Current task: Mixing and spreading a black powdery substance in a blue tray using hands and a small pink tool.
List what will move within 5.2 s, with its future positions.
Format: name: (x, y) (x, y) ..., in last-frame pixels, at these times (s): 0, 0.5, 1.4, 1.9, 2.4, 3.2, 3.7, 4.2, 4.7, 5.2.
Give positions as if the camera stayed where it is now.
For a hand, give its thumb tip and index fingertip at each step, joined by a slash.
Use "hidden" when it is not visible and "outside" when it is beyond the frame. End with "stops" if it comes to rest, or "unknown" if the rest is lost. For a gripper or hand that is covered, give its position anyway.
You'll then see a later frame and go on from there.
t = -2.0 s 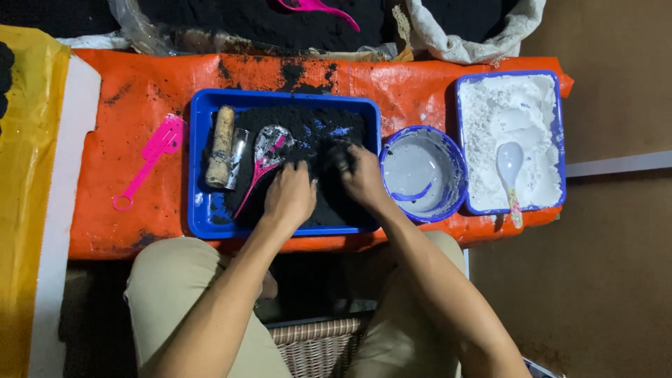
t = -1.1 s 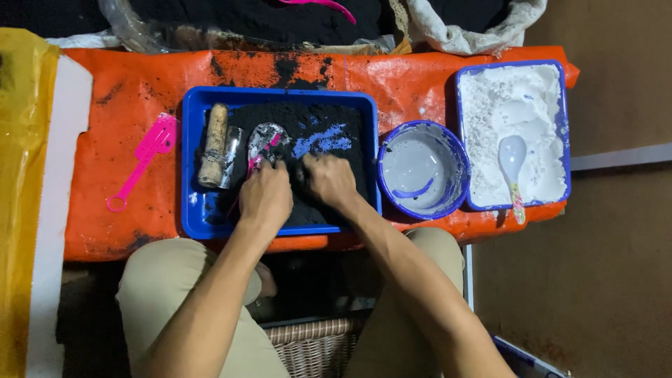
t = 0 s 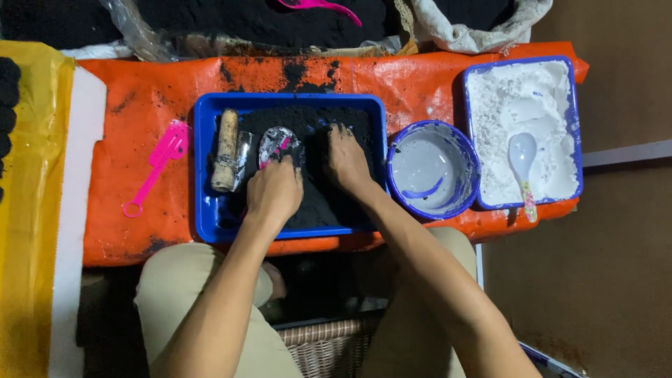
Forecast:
pink spoon with white-crusted bowl: (269, 158) (269, 158) (269, 158) (269, 158) (269, 158) (267, 152) (262, 166) (252, 155) (247, 162) (248, 163)
left hand: (296, 164)/(285, 164) (313, 176)/(301, 167) (302, 172)/(294, 169) (301, 170)/(292, 169) (293, 163)/(286, 160) (265, 169)/(259, 171) (241, 190)/(244, 195) (246, 174)/(228, 158) (256, 185)/(243, 169) (256, 185)/(243, 173)
right hand: (328, 156)/(332, 125) (335, 147)/(336, 139) (328, 157)/(329, 149) (333, 163)/(332, 142) (332, 156)/(326, 128) (326, 158)/(322, 141) (311, 160)/(307, 142) (306, 185)/(293, 179) (301, 189)/(315, 133) (318, 163)/(319, 162)

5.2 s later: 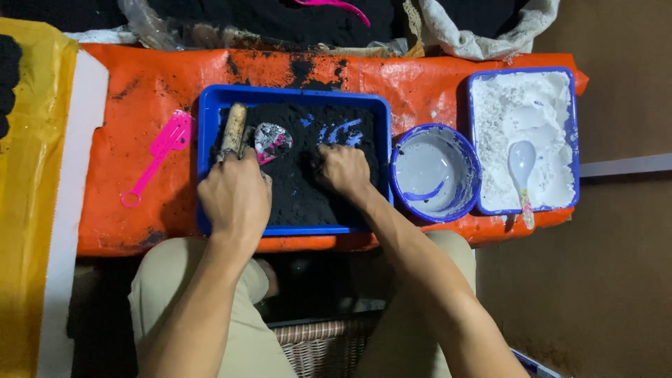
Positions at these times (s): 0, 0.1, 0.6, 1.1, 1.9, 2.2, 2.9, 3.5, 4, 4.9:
pink spoon with white-crusted bowl: (266, 153) (264, 155) (267, 158) (266, 158) (269, 162) (272, 162) (331, 177) (386, 182) (383, 180) (365, 172)
black powder mixture: (309, 168) (308, 167) (305, 169) (304, 167) (312, 170) (317, 171) (333, 187) (333, 187) (333, 187) (314, 171)
left hand: (263, 178)/(250, 166) (262, 180)/(251, 166) (257, 184)/(252, 179) (253, 182)/(253, 187) (251, 184)/(256, 190) (255, 186)/(257, 190) (333, 211)/(315, 208) (411, 88)/(391, 104) (361, 156)/(346, 133) (340, 165)/(327, 146)
right hand: (323, 161)/(323, 159) (325, 158)/(328, 156) (321, 167)/(327, 156) (306, 182)/(303, 143) (337, 186)/(329, 147) (358, 166)/(355, 148) (328, 188)/(331, 184) (411, 205)/(401, 177) (405, 192)/(390, 180) (395, 196)/(388, 183)

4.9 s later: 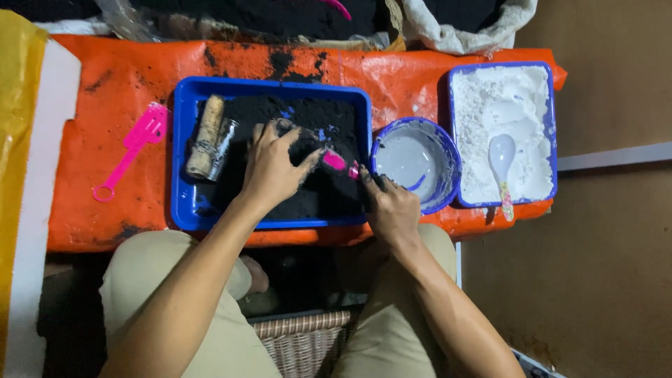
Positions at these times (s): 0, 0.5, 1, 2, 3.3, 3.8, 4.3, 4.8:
pink spoon with white-crusted bowl: (338, 163) (329, 165) (336, 177) (335, 180) (346, 172) (344, 160) (354, 125) (361, 129)
left hand: (315, 156)/(302, 138) (311, 155)/(287, 129) (330, 165)/(310, 135) (324, 158)/(315, 147) (330, 166)/(326, 169) (307, 151)/(301, 163) (338, 191)/(330, 142) (317, 163)/(315, 155)
right hand: (370, 188)/(364, 175) (363, 189)/(354, 176) (367, 191)/(361, 186) (373, 197)/(362, 195) (371, 199)/(372, 189) (373, 203)/(379, 187) (375, 142)/(371, 140) (341, 174)/(340, 151)

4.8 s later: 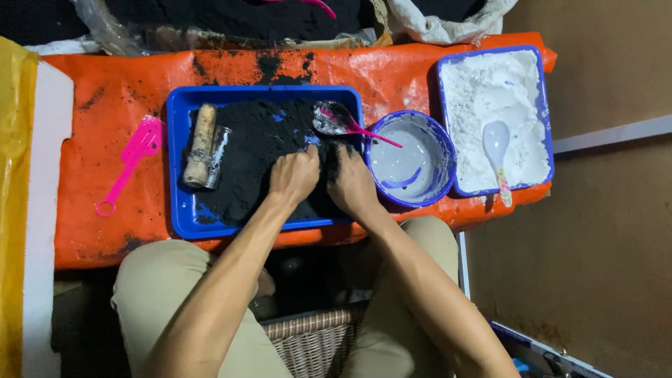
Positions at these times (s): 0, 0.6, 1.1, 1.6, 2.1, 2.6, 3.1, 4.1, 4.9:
black powder mixture: (284, 158) (288, 161) (283, 162) (283, 165) (298, 160) (295, 157) stops
left hand: (311, 163)/(309, 155) (294, 162)/(289, 146) (269, 150)/(258, 147) (273, 135)/(274, 132) (286, 160)/(286, 155) (291, 136)/(295, 146) (292, 143)/(295, 150) (255, 174)/(257, 172) (252, 181)/(255, 175)
right hand: (335, 173)/(332, 149) (298, 186)/(301, 141) (298, 167)/(301, 160) (284, 178)/(277, 158) (321, 180)/(331, 143) (307, 152)/(315, 128) (297, 151)/(303, 137) (320, 140)/(312, 141) (318, 136)/(309, 138)

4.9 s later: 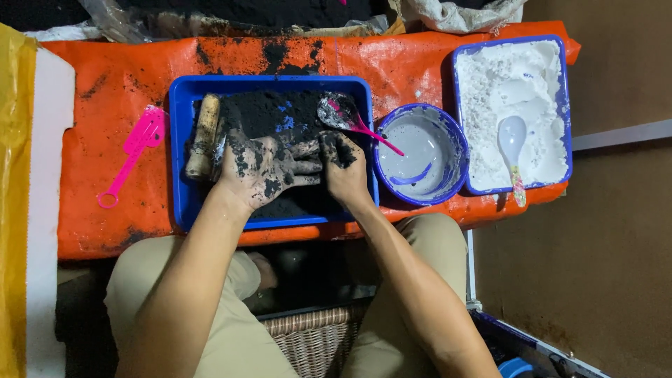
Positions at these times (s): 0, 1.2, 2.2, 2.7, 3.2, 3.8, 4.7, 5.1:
left hand: (256, 178)/(260, 172) (261, 188)/(266, 176) (284, 171)/(292, 151) (292, 173)/(303, 150) (317, 164)/(308, 129) (289, 135)/(288, 146) (321, 157)/(310, 130) (327, 165)/(330, 148)
right hand: (324, 136)/(315, 138) (322, 147)/(325, 142) (324, 142)/(335, 126) (328, 135)/(329, 127) (319, 148)/(315, 156) (300, 180)/(308, 140) (325, 159)/(329, 143) (341, 152)/(341, 148)

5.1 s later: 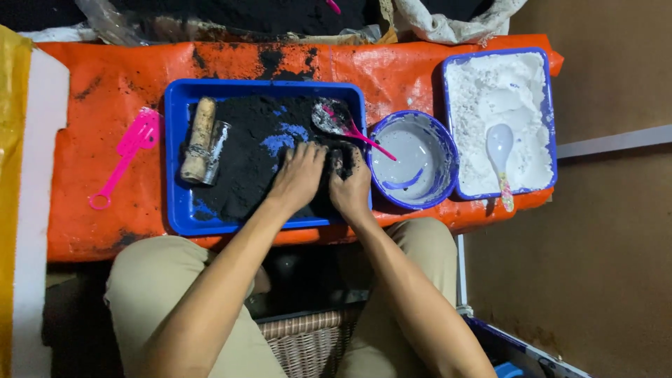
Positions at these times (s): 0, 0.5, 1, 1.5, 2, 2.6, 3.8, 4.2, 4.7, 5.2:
black powder mixture: (294, 160) (292, 159) (282, 158) (278, 160) (282, 158) (287, 157) (285, 156) (284, 157) (287, 156) (281, 154)
left hand: (322, 165)/(324, 148) (317, 168)/(312, 149) (275, 134)/(273, 137) (260, 148)/(250, 146) (271, 153)/(263, 144) (275, 134)/(268, 127) (310, 155)/(306, 151) (304, 162)/(302, 162) (298, 144)/(300, 145) (290, 138)/(301, 137)
right hand: (335, 151)/(336, 147) (328, 157)/(326, 150) (289, 186)/(287, 143) (294, 160)/(288, 147) (287, 167)/(285, 152) (323, 140)/(323, 135) (308, 142)/(309, 138) (314, 161)/(317, 151) (308, 162)/(294, 140) (301, 150)/(311, 130)

